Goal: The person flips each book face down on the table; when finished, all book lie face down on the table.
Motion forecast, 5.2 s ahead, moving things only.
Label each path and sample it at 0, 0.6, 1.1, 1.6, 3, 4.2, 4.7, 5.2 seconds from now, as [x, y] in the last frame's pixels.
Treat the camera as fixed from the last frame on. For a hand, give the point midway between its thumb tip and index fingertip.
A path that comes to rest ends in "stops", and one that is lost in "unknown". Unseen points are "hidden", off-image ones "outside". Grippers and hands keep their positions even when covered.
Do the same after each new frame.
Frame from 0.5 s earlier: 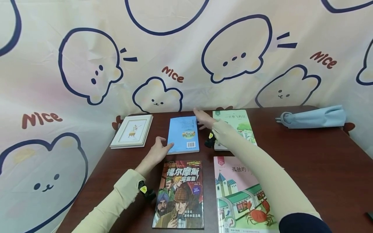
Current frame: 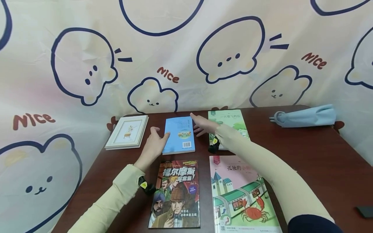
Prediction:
left hand: [161, 130] [198, 125] [203, 127] [207, 130] [207, 130] [210, 134] stops
right hand: [189, 115] [227, 112] [246, 124] [242, 129] [243, 129] [242, 130] [241, 129] [238, 128]

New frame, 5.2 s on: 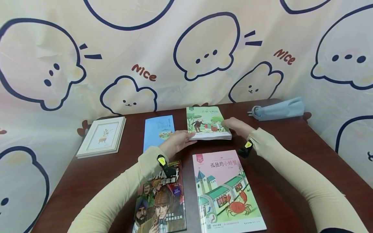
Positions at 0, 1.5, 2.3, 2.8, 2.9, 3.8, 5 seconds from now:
left hand: [189, 132] [182, 137] [181, 140] [183, 141] [183, 140] [182, 137] [182, 133]
right hand: [219, 125] [214, 105] [214, 104] stops

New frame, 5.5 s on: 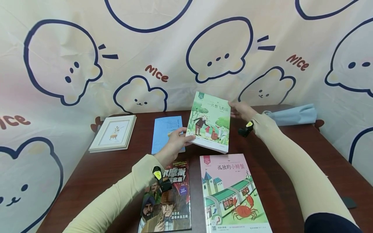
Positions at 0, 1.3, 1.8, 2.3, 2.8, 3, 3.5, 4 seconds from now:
light green illustrated book: [210, 122] [210, 120] [209, 119] [209, 118] [208, 117] [208, 116] [208, 113] [209, 113]

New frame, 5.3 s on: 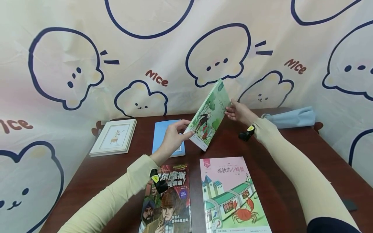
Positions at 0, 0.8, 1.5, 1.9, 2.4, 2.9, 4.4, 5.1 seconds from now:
light green illustrated book: [209, 115] [210, 116] [211, 118] [214, 118] [216, 120] [217, 122] [216, 123] [215, 125]
left hand: [191, 128] [192, 129] [191, 130] [192, 132] [192, 134] [192, 136] [193, 138] [192, 142]
right hand: [226, 102] [224, 101] [224, 104] [226, 107] [224, 109] [224, 110] [227, 107] [226, 108]

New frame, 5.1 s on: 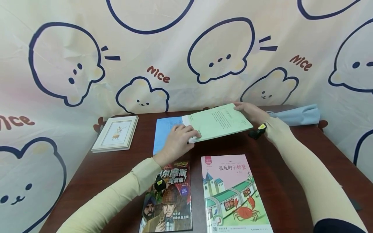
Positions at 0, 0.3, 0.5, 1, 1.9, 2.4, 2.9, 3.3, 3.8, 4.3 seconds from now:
light green illustrated book: [217, 122] [216, 122] [216, 124] [215, 127] [215, 130] stops
left hand: [193, 140] [197, 142] [197, 143] [199, 144] [202, 149] [202, 150] [204, 147] [196, 122] stops
right hand: [229, 105] [230, 103] [229, 105] [227, 113] [229, 111] [230, 109] [233, 109] [240, 119] [241, 124] [241, 120]

